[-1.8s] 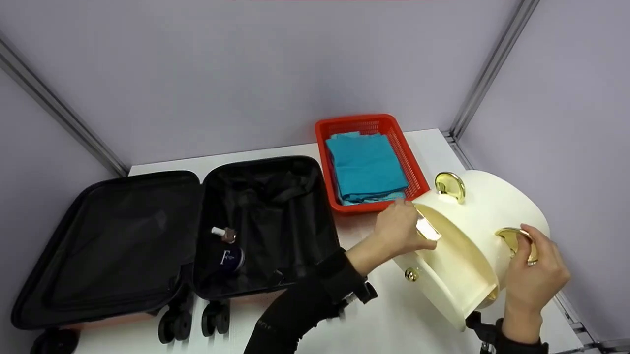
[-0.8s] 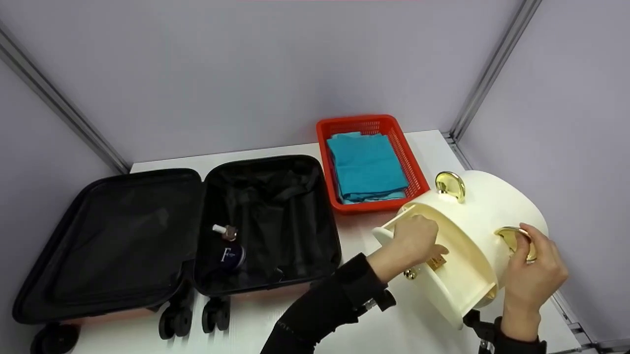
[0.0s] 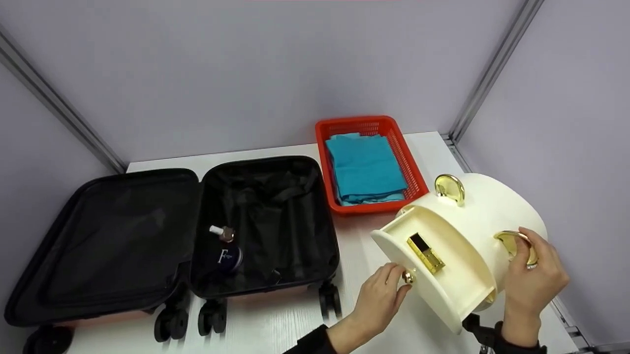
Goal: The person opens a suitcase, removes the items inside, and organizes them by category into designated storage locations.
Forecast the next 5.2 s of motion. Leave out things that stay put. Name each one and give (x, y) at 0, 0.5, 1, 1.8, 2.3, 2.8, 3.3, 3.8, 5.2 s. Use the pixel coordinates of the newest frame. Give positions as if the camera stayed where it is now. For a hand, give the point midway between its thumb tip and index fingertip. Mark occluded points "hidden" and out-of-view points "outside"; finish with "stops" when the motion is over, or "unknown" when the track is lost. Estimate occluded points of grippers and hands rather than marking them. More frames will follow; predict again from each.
round navy compact: (228, 258) (228, 258) (228, 258) (228, 258) (228, 258) (228, 258) (228, 258) (228, 258) (247, 229)
cream arched drawer with gold knob: (436, 265) (444, 256) (453, 248) stops
cream rectangular drawer with gold knob: hidden hidden hidden (437, 265) (433, 268) (429, 273) stops
left hand: (407, 279) (426, 263) (442, 248) (429, 264) (416, 274) (406, 285) (401, 292) (298, 239) (248, 232)

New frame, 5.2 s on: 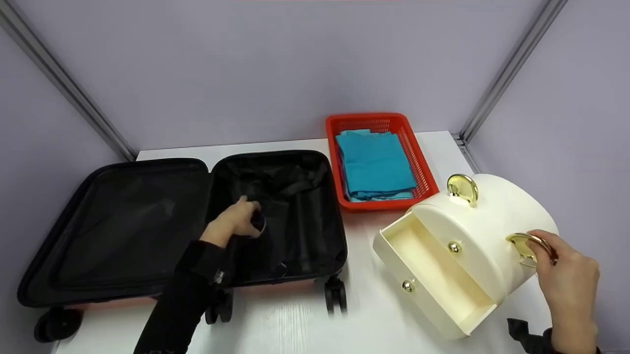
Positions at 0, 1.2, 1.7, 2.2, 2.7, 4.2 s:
round navy compact: (257, 221) (433, 257) (432, 263) (430, 270) (420, 263) hidden
cream rectangular drawer with gold knob: (434, 275) (434, 275) (434, 275) (434, 275) (434, 275) (443, 266)
left hand: (257, 224) (429, 258) (427, 269) (430, 252) (405, 281) (436, 263)

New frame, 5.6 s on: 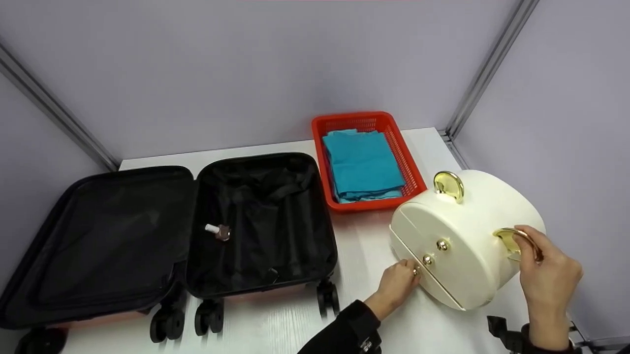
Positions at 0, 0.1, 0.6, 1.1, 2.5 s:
cream curved drawer with gold knob: (422, 276) (421, 274) (414, 281) (410, 285) (409, 285)
left hand: (413, 273) (410, 275) (395, 288) (386, 297) (241, 215)

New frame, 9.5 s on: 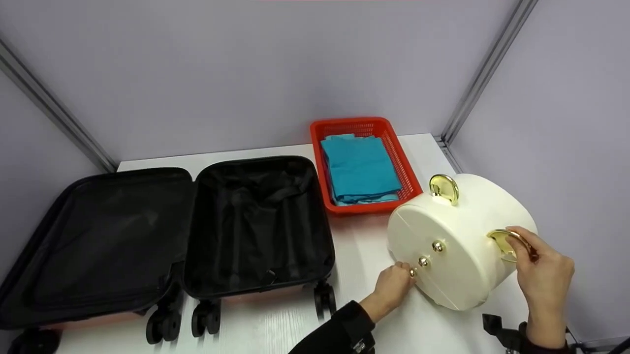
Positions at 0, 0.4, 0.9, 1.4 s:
left hand: (407, 277) (375, 269) (292, 257) (276, 285)
right hand: (510, 234) (510, 229) (459, 185) (453, 185)

